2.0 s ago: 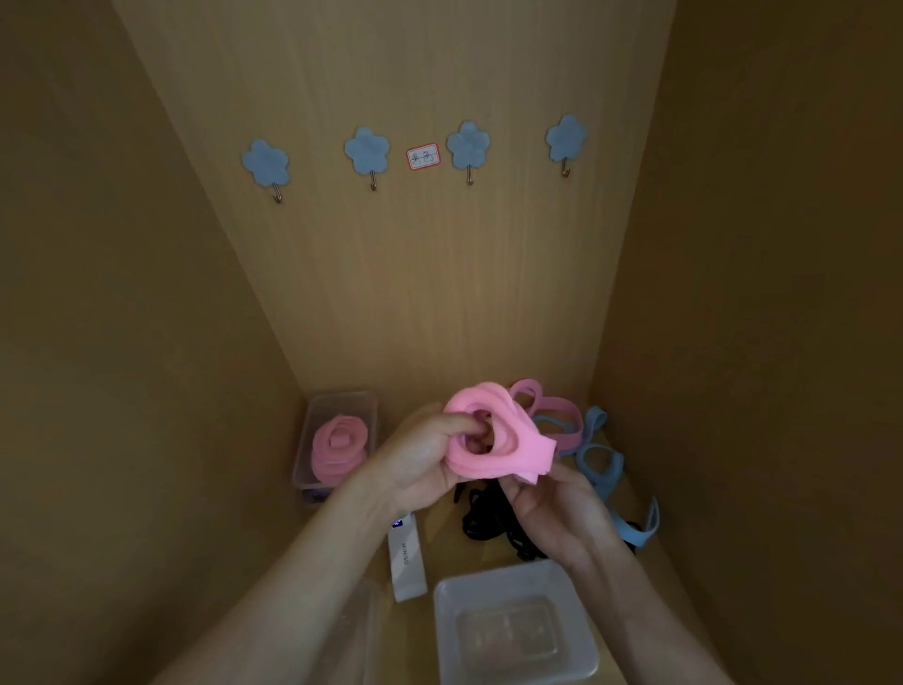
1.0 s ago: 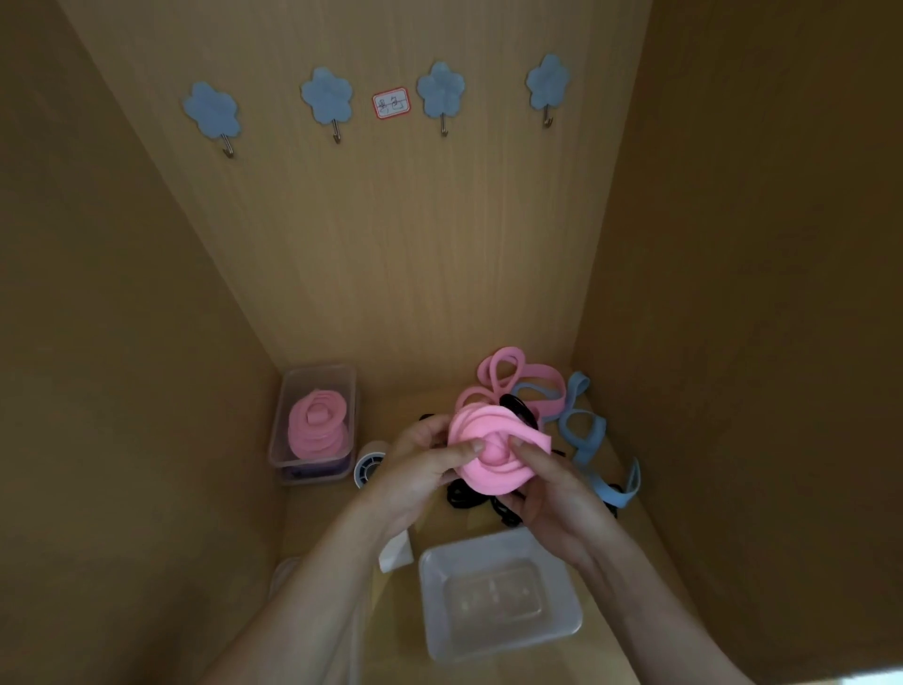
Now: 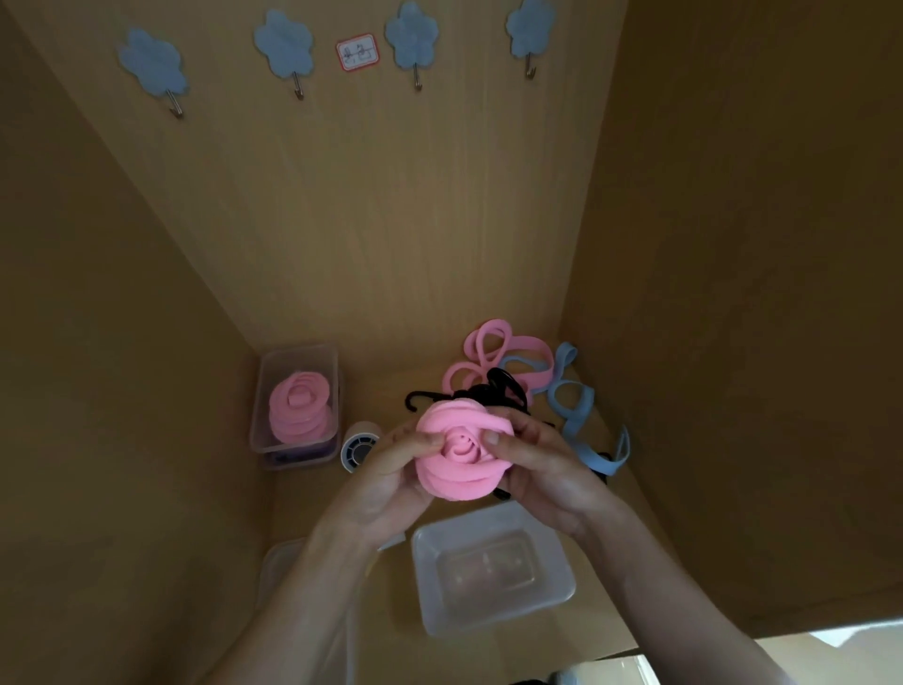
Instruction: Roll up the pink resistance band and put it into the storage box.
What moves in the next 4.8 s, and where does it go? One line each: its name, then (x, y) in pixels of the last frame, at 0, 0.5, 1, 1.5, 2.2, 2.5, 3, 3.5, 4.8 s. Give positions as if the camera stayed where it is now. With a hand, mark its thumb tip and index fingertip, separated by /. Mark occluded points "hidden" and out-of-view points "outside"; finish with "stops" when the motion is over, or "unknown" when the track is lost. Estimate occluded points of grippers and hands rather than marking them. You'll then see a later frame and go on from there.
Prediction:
pink resistance band: (461, 449) (478, 468) (480, 486) (487, 521) (480, 546) (476, 565) (470, 575) (470, 573) (479, 571)
left hand: (457, 440)/(479, 421) (475, 480)/(484, 465) (476, 489)/(495, 466) (482, 530)/(501, 500) (464, 547)/(456, 514) (452, 565)/(449, 523) (451, 573)/(461, 533) (465, 582)/(463, 525) outside/(307, 660)
right hand: (476, 432)/(459, 420) (494, 447)/(481, 436) (496, 459)/(475, 463) (501, 496)/(473, 492) (489, 527)/(505, 518) (484, 543)/(505, 533) (483, 550)/(503, 514) (475, 571)/(481, 550) (380, 660)/(374, 659)

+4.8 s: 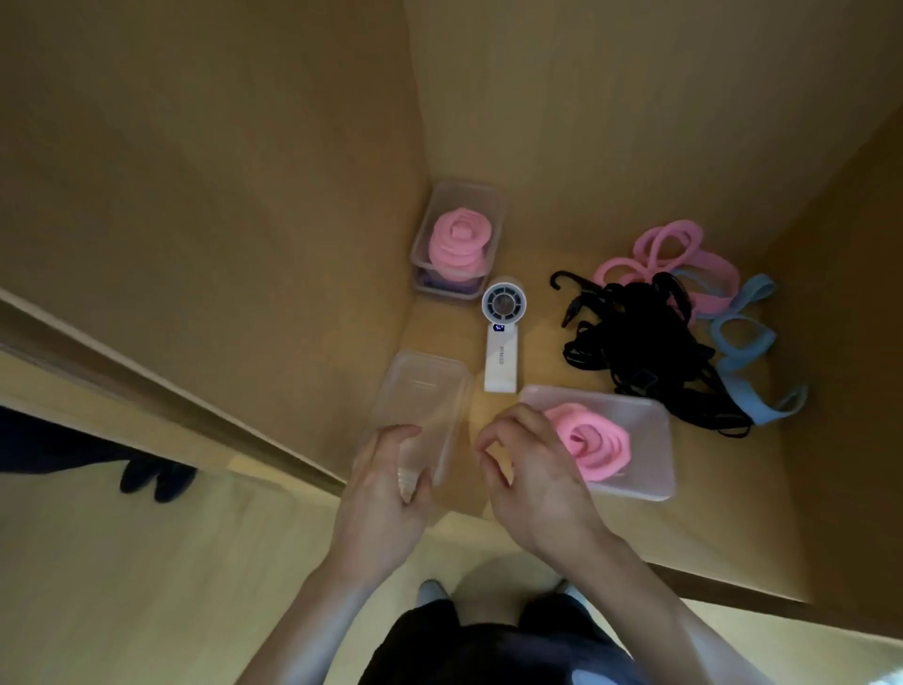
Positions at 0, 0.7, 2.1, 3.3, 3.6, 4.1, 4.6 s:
clear plastic lid: (416, 418) (416, 416) (542, 393) (585, 439) stops
left hand: (426, 473)/(422, 433) (398, 497)/(404, 484) (468, 382)/(455, 376) (517, 414)/(528, 388) (535, 425)/(552, 379) (596, 473)/(581, 376) (574, 509)/(555, 369)
right hand: (482, 459)/(478, 455) (449, 461)/(457, 472) (630, 404)/(642, 393) (668, 441)/(658, 398) (667, 445)/(655, 401) (646, 445)/(624, 391) (584, 469)/(599, 390)

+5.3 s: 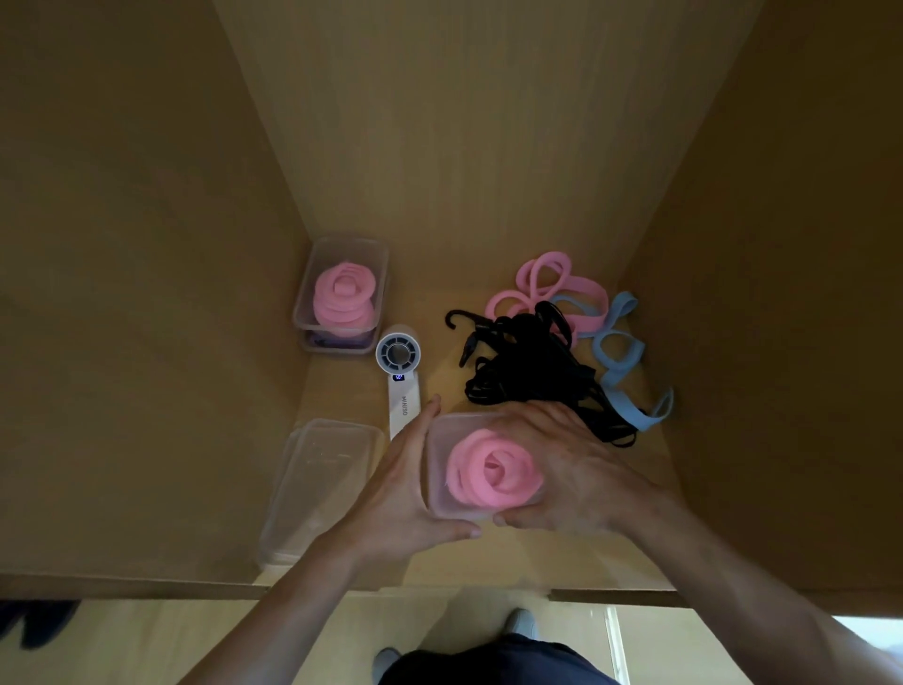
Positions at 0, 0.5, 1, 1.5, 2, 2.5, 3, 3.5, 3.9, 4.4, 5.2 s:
pink resistance band: (492, 470) (503, 453) (471, 406) (420, 372) (344, 270) (325, 267) (342, 265) (337, 267) (337, 264) (338, 264) (332, 268)
clear plastic storage box: (497, 466) (501, 453) (476, 399) (422, 358) (335, 260) (317, 256) (333, 253) (329, 258) stops
clear plastic lid: (497, 465) (501, 450) (475, 397) (422, 356) (335, 257) (317, 252) (332, 249) (328, 254) stops
left hand: (484, 532)/(434, 395) (489, 505)/(444, 385) (431, 385)/(439, 358) (384, 387)/(373, 366) (347, 286)/(309, 286) (330, 288)/(319, 293) (370, 285)/(325, 232) (362, 309)/(327, 245) (362, 300)/(328, 244) (365, 301)/(326, 239) (329, 495)/(329, 455)
right hand: (501, 523)/(488, 423) (507, 505)/(502, 415) (481, 441)/(500, 333) (488, 329)/(467, 335) (370, 245)/(366, 239) (339, 243)/(335, 235) (379, 261)/(380, 249) (364, 281)/(360, 283) (369, 296)/(364, 291) (365, 301)/(369, 307) (427, 422)/(400, 415)

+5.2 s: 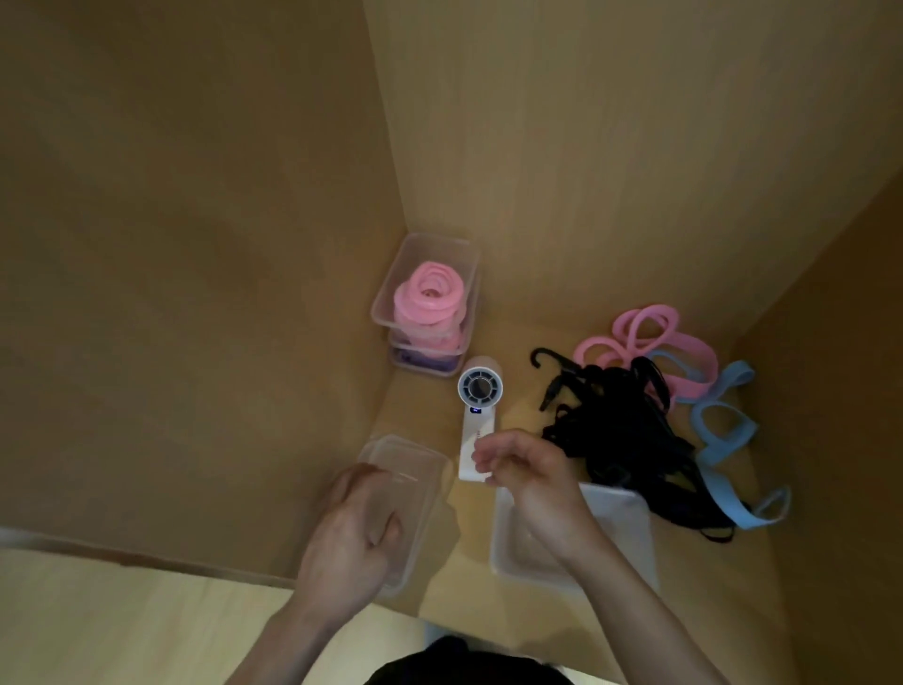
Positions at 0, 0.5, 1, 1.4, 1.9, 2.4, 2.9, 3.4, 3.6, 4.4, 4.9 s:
pink resistance band: (652, 347) (652, 347) (652, 347) (655, 336) (686, 323) (771, 273) (797, 344) (771, 371) (776, 395) (758, 344) (731, 347)
left hand: (394, 522)/(401, 483) (466, 525)/(472, 528) (539, 477)/(559, 477) (496, 485)/(521, 488) (519, 449)/(537, 449) (601, 343)/(624, 325) (681, 309)/(722, 283) (664, 375)/(668, 369) (707, 405)/(693, 371) (695, 428)/(691, 449) (632, 352)/(618, 406)
right hand: (501, 469)/(476, 459) (571, 467)/(581, 508) (707, 379)/(684, 365) (668, 378)/(659, 388) (725, 316)/(727, 317) (802, 221)/(792, 217) (799, 260)/(799, 268) (803, 352)/(792, 277) (778, 367)/(771, 278) (798, 245)/(800, 218) (780, 291)/(770, 277)

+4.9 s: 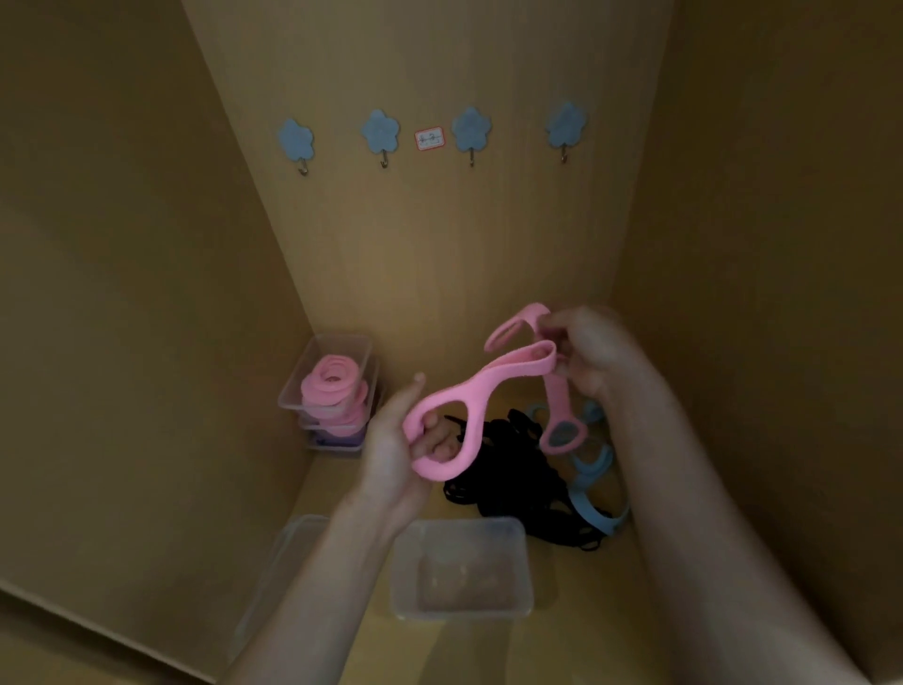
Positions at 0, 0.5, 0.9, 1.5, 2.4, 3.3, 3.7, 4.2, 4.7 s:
pink resistance band: (508, 370) (472, 377) (508, 361) (497, 382) (477, 460) (468, 468) stops
left hand: (431, 378)/(425, 416) (412, 356)/(415, 381) (422, 392)/(431, 386) (499, 466)/(495, 450) (447, 399)/(492, 427) (464, 470)/(478, 461) (458, 463)/(469, 446) (460, 442)/(480, 450) (463, 454)/(469, 459)
right hand: (538, 331)/(530, 324) (519, 356)/(513, 349) (518, 287)/(512, 286) (541, 243)/(531, 228) (528, 446)/(519, 438) (497, 492)/(503, 469) (492, 503)/(502, 491) (483, 503)/(496, 483) (506, 510)/(515, 469)

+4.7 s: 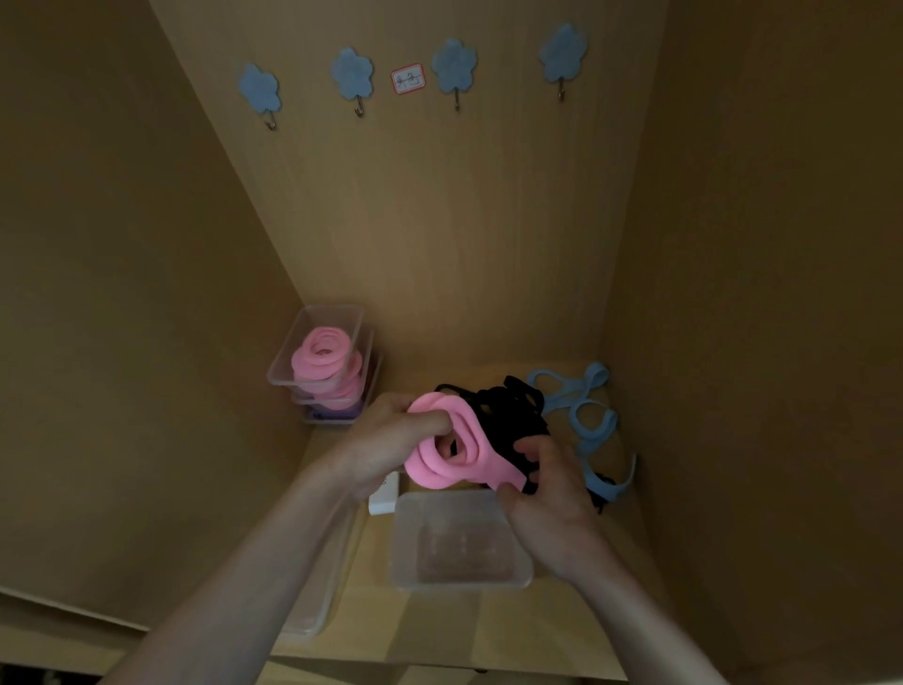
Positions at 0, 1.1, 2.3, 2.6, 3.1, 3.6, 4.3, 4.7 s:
pink resistance band: (457, 443) (461, 461) (437, 511) (427, 483) (434, 485) (437, 473) (438, 525) (436, 540)
left hand: (453, 429)/(461, 433) (449, 449)/(449, 438) (435, 481)/(459, 479) (424, 462)/(447, 464) (422, 482)/(458, 475) (426, 466)/(460, 465) (427, 522)/(427, 497) (420, 542)/(415, 501)
right hand: (502, 482)/(512, 441) (473, 468)/(479, 440) (455, 540)/(433, 505) (437, 500)/(429, 473) (460, 491)/(456, 468) (465, 478)/(448, 469) (473, 529)/(481, 524) (462, 528)/(486, 515)

